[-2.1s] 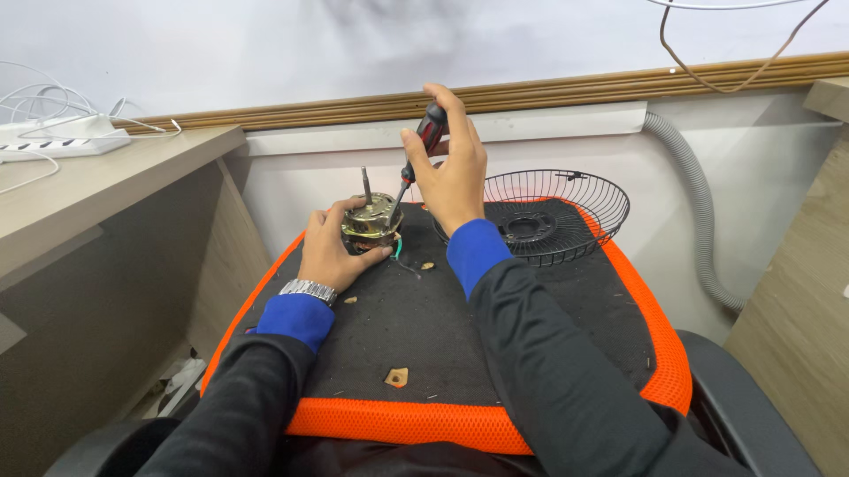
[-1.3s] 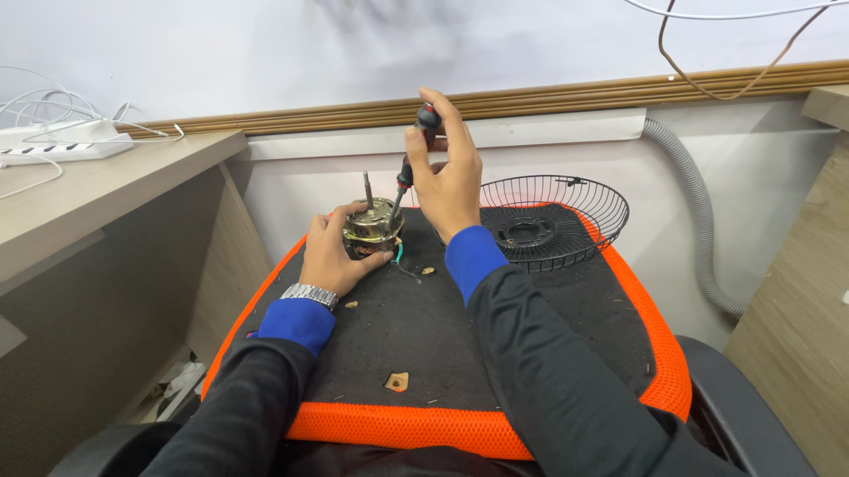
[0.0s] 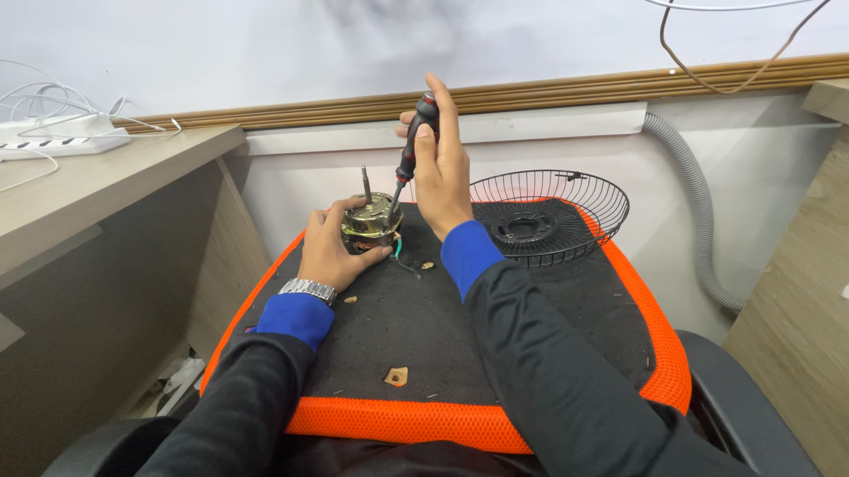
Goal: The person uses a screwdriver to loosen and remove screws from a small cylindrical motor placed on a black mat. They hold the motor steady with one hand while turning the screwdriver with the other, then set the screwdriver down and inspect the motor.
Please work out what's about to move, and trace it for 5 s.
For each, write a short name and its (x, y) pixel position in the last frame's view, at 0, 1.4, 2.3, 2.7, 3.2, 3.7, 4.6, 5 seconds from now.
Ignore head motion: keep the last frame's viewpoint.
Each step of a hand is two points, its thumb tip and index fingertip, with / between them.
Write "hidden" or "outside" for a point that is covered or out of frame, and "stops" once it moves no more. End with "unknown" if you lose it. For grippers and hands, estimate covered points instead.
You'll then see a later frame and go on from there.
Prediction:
right hand: (420, 122)/(430, 79) (459, 118)/(414, 122) (441, 117)/(407, 116) (443, 112)/(418, 107) (446, 107)/(408, 114) (448, 107)/(404, 124) (433, 110)/(410, 120) (449, 107)/(408, 121)

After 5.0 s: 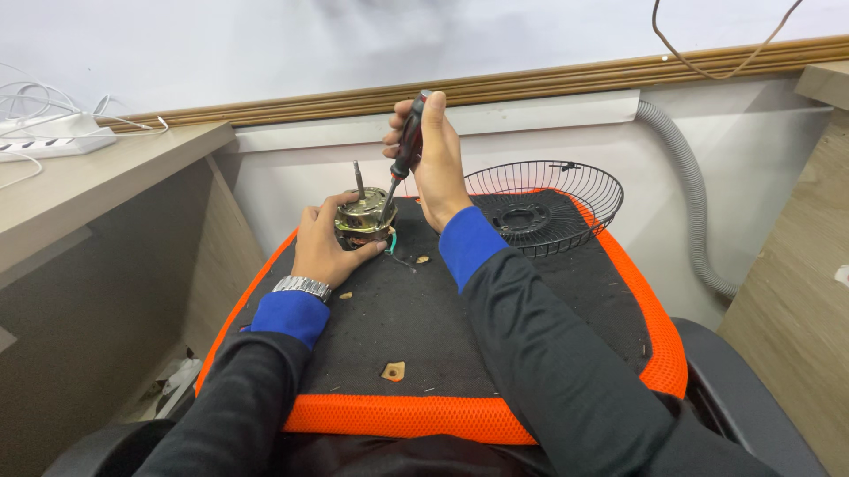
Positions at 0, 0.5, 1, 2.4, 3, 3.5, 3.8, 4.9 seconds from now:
right hand: (440, 97)/(399, 113) (431, 98)/(410, 109) (416, 97)/(404, 115) (437, 96)/(404, 100) (435, 101)/(411, 93) (398, 136)/(420, 70) (392, 122)/(413, 65) (410, 115)/(421, 75)

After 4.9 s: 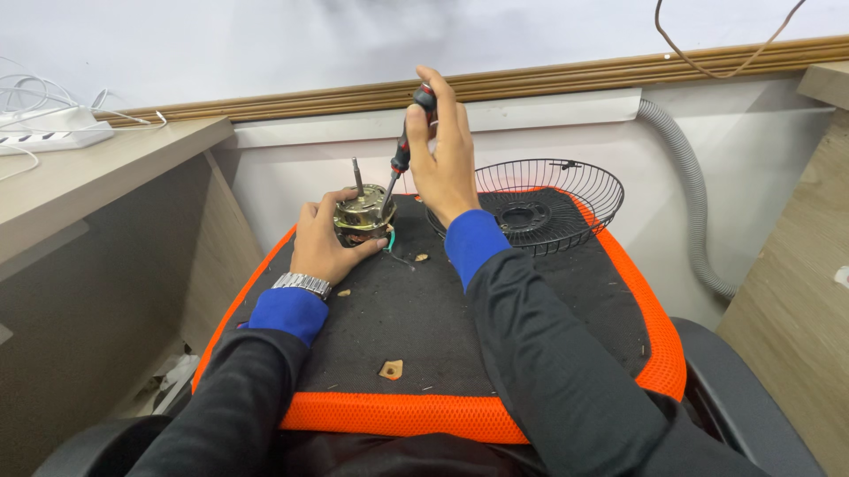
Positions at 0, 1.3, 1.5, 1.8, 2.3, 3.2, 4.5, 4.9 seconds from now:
right hand: (411, 110)/(423, 69) (395, 119)/(415, 72) (399, 118)/(410, 71) (385, 121)/(398, 75) (399, 119)/(408, 58) (380, 140)/(398, 77) (394, 118)/(403, 67) (390, 130)/(410, 76)

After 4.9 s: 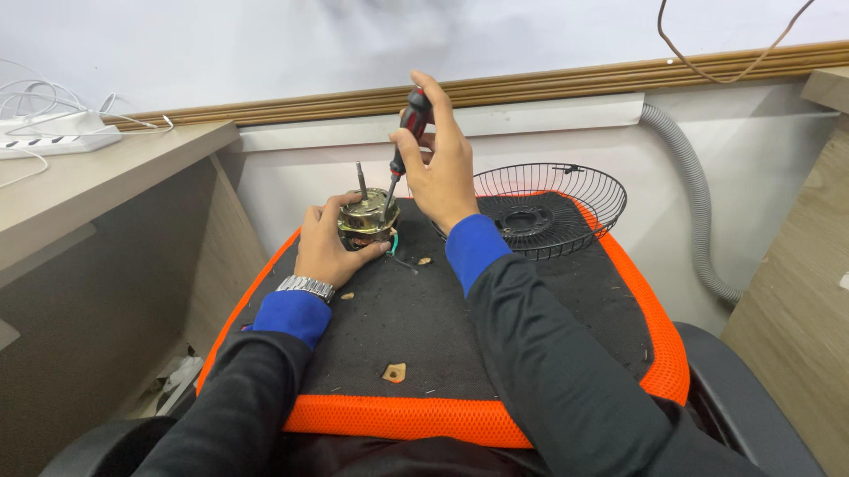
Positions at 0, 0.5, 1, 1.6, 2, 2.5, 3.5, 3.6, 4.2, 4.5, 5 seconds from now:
left hand: (384, 248)/(354, 198) (385, 248)/(354, 197) (384, 250)/(348, 196) (379, 242)/(347, 196) (378, 243)/(346, 198) (379, 246)/(344, 203) (379, 245)/(343, 202) (378, 245)/(342, 202) (372, 244)/(341, 201) (373, 241)/(342, 204) (379, 245)/(335, 195)
right hand: (396, 135)/(416, 81) (382, 138)/(406, 83) (390, 133)/(410, 71) (388, 121)/(429, 64) (377, 131)/(398, 72) (410, 123)/(430, 58) (388, 134)/(429, 63) (400, 133)/(429, 59) (409, 126)/(454, 68) (396, 131)/(417, 67) (392, 116)/(411, 59)

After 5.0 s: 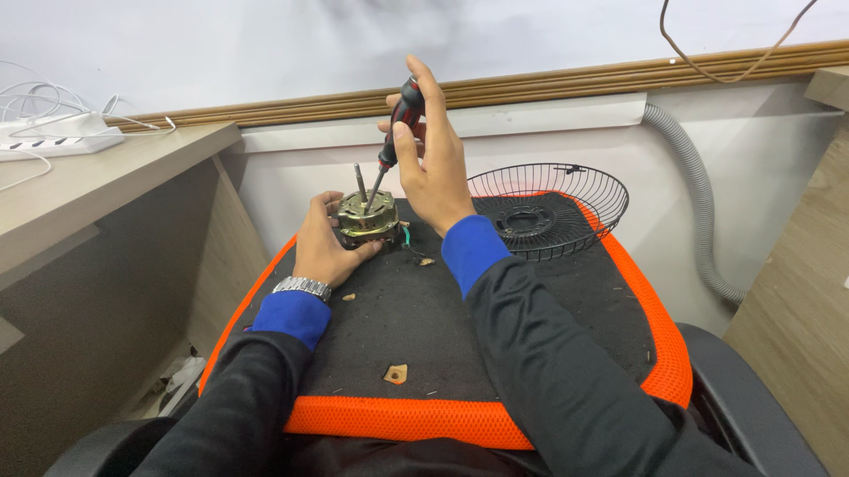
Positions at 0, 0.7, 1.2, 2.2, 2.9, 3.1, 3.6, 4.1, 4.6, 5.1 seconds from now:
red and black screwdriver: (391, 144) (400, 144) stops
left hand: (380, 245)/(336, 195) (380, 245)/(338, 188) (378, 245)/(354, 196) (386, 248)/(356, 194) (380, 225)/(355, 191) stops
right hand: (393, 116)/(412, 58) (407, 125)/(424, 58) (404, 119)/(427, 63) (403, 118)/(421, 57) (402, 123)/(428, 72) (406, 121)/(429, 59) (399, 133)/(427, 74) (404, 125)/(430, 71) (421, 118)/(448, 49) (401, 123)/(428, 68)

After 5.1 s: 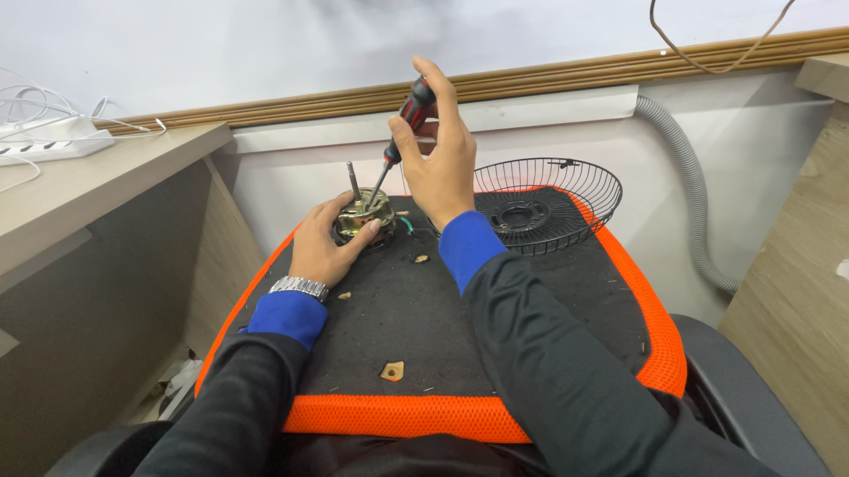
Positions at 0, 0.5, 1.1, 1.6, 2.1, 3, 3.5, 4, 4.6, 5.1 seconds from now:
red and black screwdriver: (397, 143) (399, 141) (407, 143) (416, 147) (385, 145) (417, 133) (406, 139) (389, 138) stops
left hand: (375, 226)/(349, 194) (375, 224)/(348, 193) (374, 225)/(345, 194) (376, 227)/(346, 192) (376, 227)/(346, 189) (384, 252)/(334, 184) (376, 240)/(341, 203) (380, 248)/(340, 204) (329, 202)/(331, 190) (353, 211)/(337, 192)
right hand: (391, 119)/(418, 63) (403, 119)/(433, 64) (413, 121)/(450, 66) (420, 131)/(459, 88) (380, 136)/(421, 70) (418, 115)/(470, 60) (399, 122)/(445, 69) (390, 119)/(416, 61) (398, 121)/(419, 68) (399, 110)/(420, 58)

